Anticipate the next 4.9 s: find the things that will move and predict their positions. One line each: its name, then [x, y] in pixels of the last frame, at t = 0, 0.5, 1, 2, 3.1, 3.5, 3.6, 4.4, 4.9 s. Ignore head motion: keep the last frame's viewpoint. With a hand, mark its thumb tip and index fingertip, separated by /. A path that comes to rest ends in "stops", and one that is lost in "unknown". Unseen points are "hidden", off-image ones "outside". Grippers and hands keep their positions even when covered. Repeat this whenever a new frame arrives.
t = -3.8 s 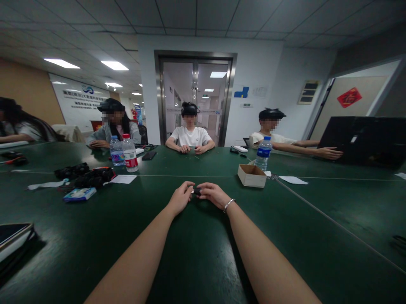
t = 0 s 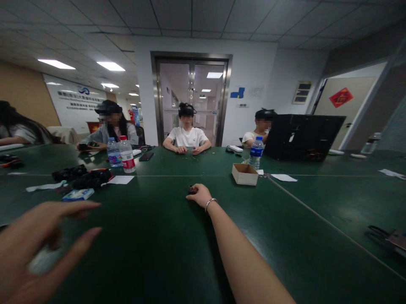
right hand: [186, 199]/[191, 193] [188, 194]/[190, 191] [191, 193]/[191, 187] [195, 189]/[196, 183] [196, 183]/[197, 185] stops

